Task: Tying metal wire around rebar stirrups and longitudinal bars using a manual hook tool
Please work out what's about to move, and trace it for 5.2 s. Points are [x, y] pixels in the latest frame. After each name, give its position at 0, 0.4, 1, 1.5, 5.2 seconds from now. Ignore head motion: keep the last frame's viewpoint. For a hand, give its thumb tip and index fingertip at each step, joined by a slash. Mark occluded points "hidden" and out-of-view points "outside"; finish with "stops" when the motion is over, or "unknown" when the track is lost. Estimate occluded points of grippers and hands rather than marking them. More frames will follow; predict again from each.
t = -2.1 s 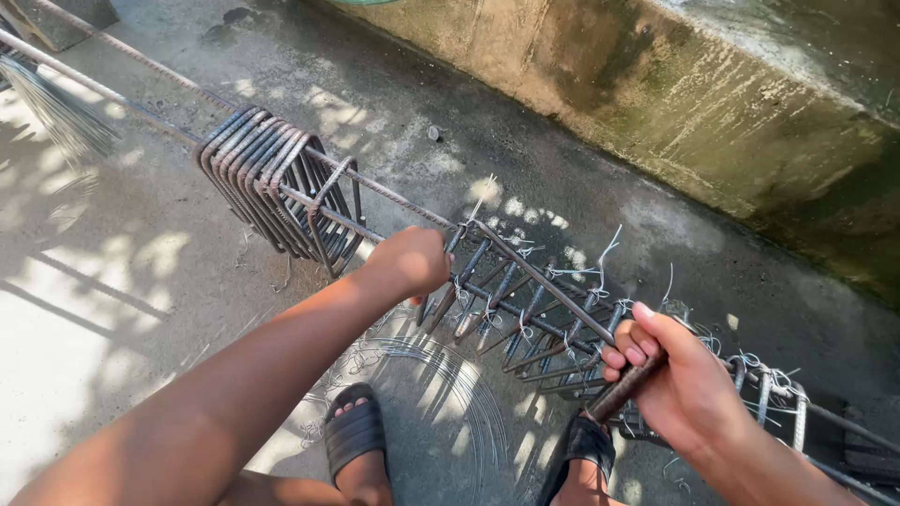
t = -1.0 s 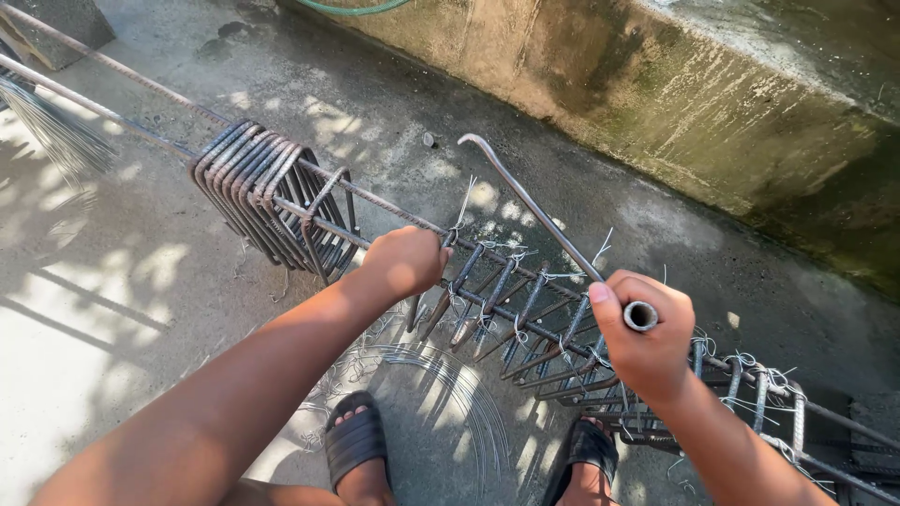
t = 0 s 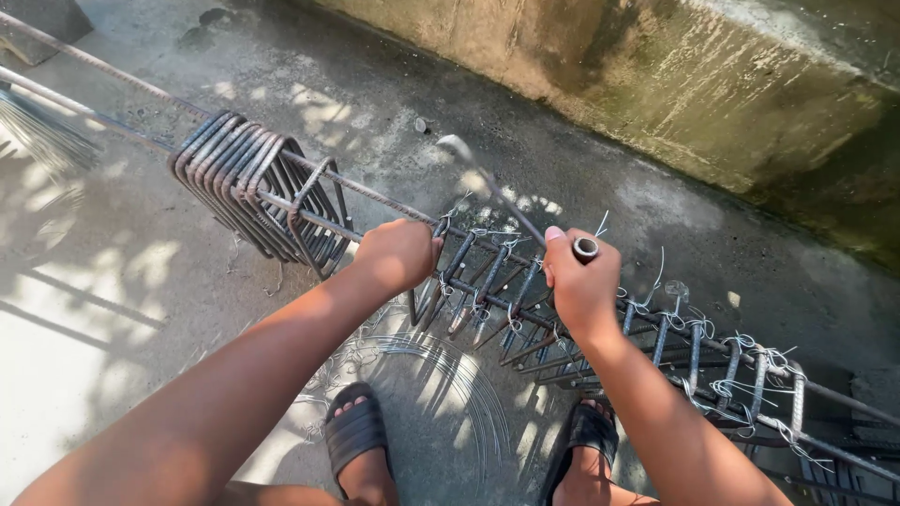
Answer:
metal rebar tying hook: [520, 218] [539, 224] [514, 216] [477, 227] hidden
rectangular rebar stirrup: [318, 215] [318, 215] [318, 215] [318, 215] [377, 242]
left hand: [435, 246]/[418, 262] [432, 247]/[416, 264] [433, 248]/[417, 265] [434, 248]/[416, 264] [364, 223]/[349, 229]
right hand: [551, 236]/[553, 279] [550, 203]/[559, 229] [534, 214]/[542, 253] [507, 251]/[521, 296] unknown

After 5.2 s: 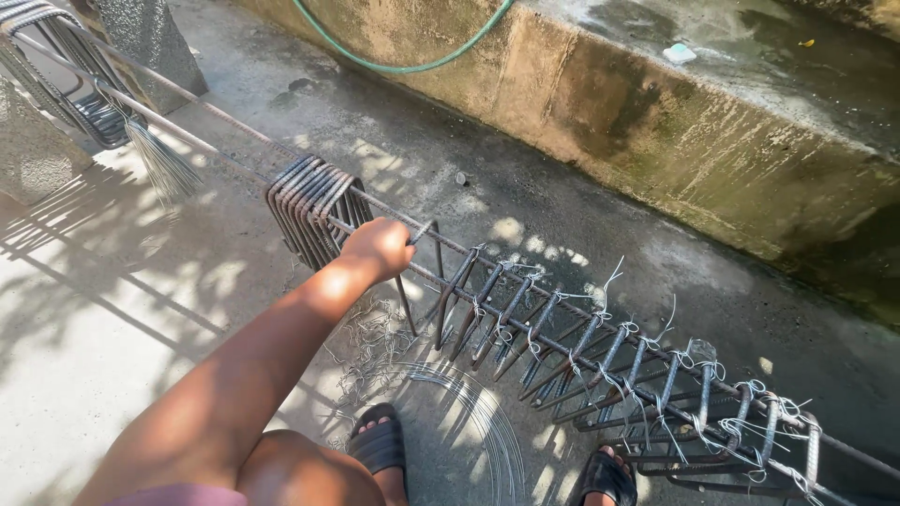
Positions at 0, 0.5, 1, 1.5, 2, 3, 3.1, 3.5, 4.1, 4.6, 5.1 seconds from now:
metal rebar tying hook: hidden hidden [735, 221] [600, 241] [547, 265] [535, 260] [538, 264] [539, 262] [572, 251] [659, 272] [708, 337]
rectangular rebar stirrup: [419, 267] [422, 274] [436, 272] [447, 269] [450, 265] [452, 266] [451, 265] [451, 265] [450, 262] [439, 274] [442, 266]
left hand: [410, 251]/[397, 256] [424, 258]/[410, 264] [433, 259]/[419, 269] [462, 276]/[448, 274] [461, 278]/[451, 284] [463, 278]/[453, 285] [463, 278]/[451, 284] [466, 281]/[454, 288] [460, 275]/[447, 278] [445, 240]/[438, 248] [445, 391]/[441, 397]

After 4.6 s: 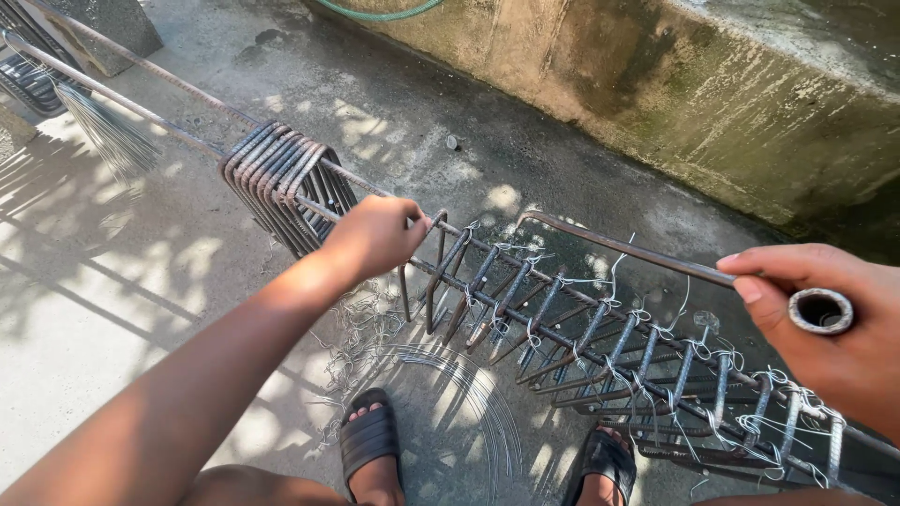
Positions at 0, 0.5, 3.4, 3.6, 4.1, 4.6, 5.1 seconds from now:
metal rebar tying hook: [682, 266] [753, 352] [522, 498] [470, 482] [481, 441] outside outside
strand of tie wire: hidden hidden [497, 395] [510, 371] [503, 302] [529, 295] [630, 203]
left hand: [428, 227]/[421, 236] [438, 380]/[434, 387] [439, 364]/[443, 361] [426, 362]/[430, 358] [429, 318]/[440, 326] [459, 295]/[462, 302] [589, 207]/[594, 222]
right hand: [745, 293]/[736, 270] [827, 343]/[813, 294] [526, 493]/[515, 485] [498, 456]/[492, 445] [516, 431]/[517, 427] [531, 380]/[535, 381] [672, 220]/[665, 239]

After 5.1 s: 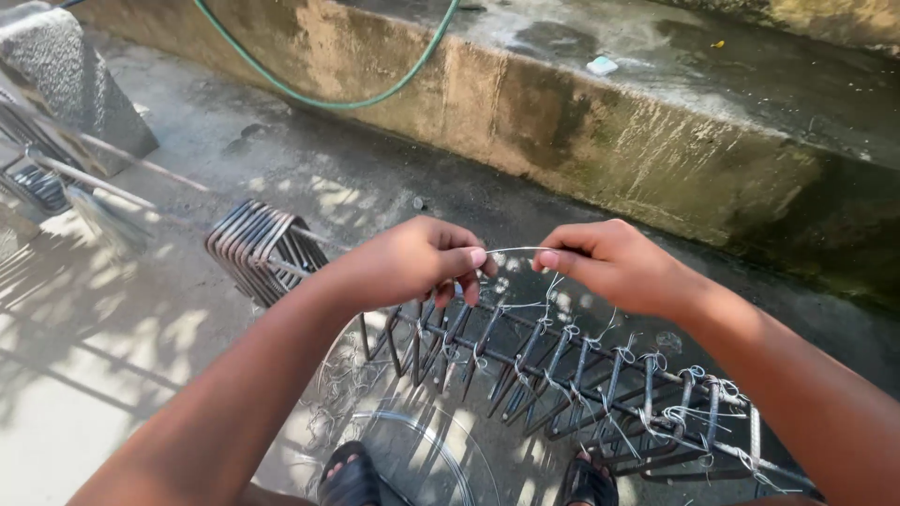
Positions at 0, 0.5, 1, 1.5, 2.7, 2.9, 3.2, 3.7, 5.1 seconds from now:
strand of tie wire: [513, 249] [539, 182] [519, 163] [515, 161] [467, 168] [447, 175] [441, 157] [544, 231] [492, 214]
left hand: [476, 254]/[488, 266] [487, 202]/[514, 213] [474, 173]/[517, 168] [478, 173]/[557, 200] [449, 140]/[433, 186] [434, 141]/[430, 164] [429, 128]/[428, 113] [536, 215]/[545, 197] [458, 153]/[506, 233]
right hand: [549, 259]/[549, 275] [607, 212]/[590, 231] [587, 228]/[564, 236] [539, 251]/[520, 263] [526, 267]/[510, 273] [525, 281]/[511, 288] [511, 283]/[491, 289] [508, 329]/[472, 337] [497, 305]/[503, 342]

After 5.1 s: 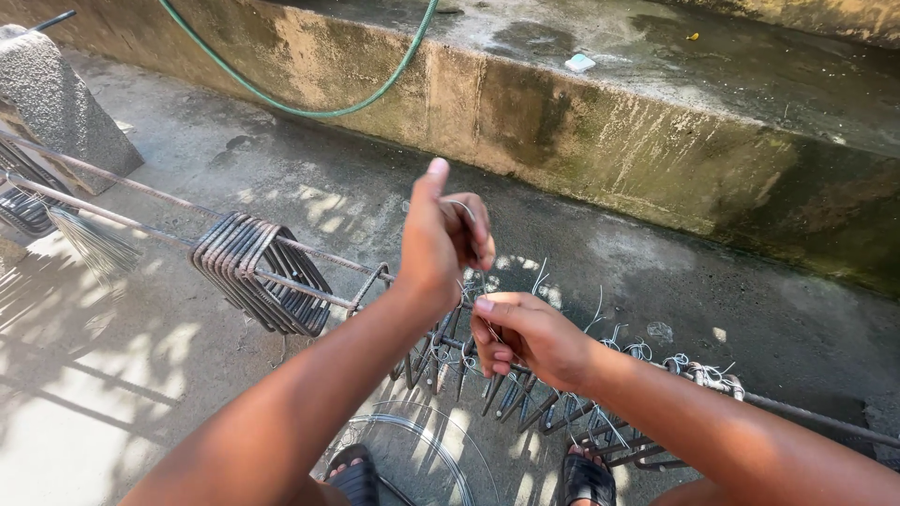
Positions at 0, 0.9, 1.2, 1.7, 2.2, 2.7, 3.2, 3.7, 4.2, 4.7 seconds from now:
strand of tie wire: [467, 218] [459, 247] [492, 295] [494, 327] [489, 343] [520, 331] [529, 346] [525, 343] [527, 342] [550, 363]
left hand: [429, 159]/[481, 236] [421, 142]/[466, 206] [473, 289]/[471, 263] [487, 306]/[449, 306] [478, 314]/[444, 318] [480, 335]/[453, 342] [486, 339]/[480, 348] [484, 336]/[468, 346] [487, 338]/[467, 359] [507, 363]/[487, 393]
right hand: [477, 307]/[485, 344] [484, 291]/[499, 335] [509, 302]/[545, 332] [501, 335]/[543, 367] [509, 346]/[556, 375] [558, 333]/[601, 359] [570, 344]/[609, 371] [562, 343]/[599, 375] [565, 340]/[608, 366] [589, 356]/[633, 373]

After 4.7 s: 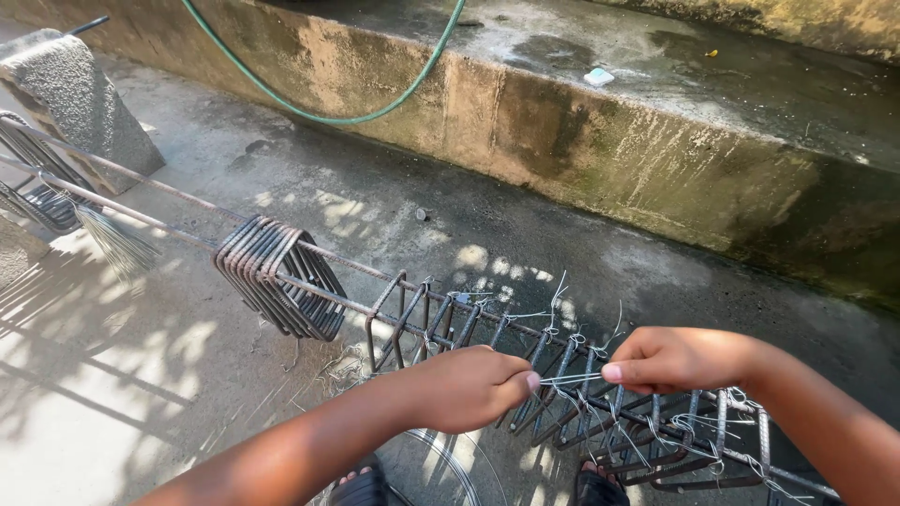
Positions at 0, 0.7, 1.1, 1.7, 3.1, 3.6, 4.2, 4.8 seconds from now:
strand of tie wire: [570, 378] [556, 334] [551, 343] [533, 330] [526, 330] [516, 339] [513, 336] [511, 325]
left hand: [528, 377]/[506, 407] [541, 339]/[506, 357] [526, 349]/[496, 363] [492, 336]/[471, 357] [472, 334]/[443, 343] [454, 341]/[421, 345] [455, 335]/[428, 347] [474, 336]/[459, 355]
right hand: [609, 372]/[654, 392] [572, 331]/[617, 354] [572, 341]/[612, 359] [628, 272]/[614, 263] [621, 347]/[598, 361] [605, 360]/[585, 375] [584, 348]/[605, 370] [581, 326]/[567, 288]

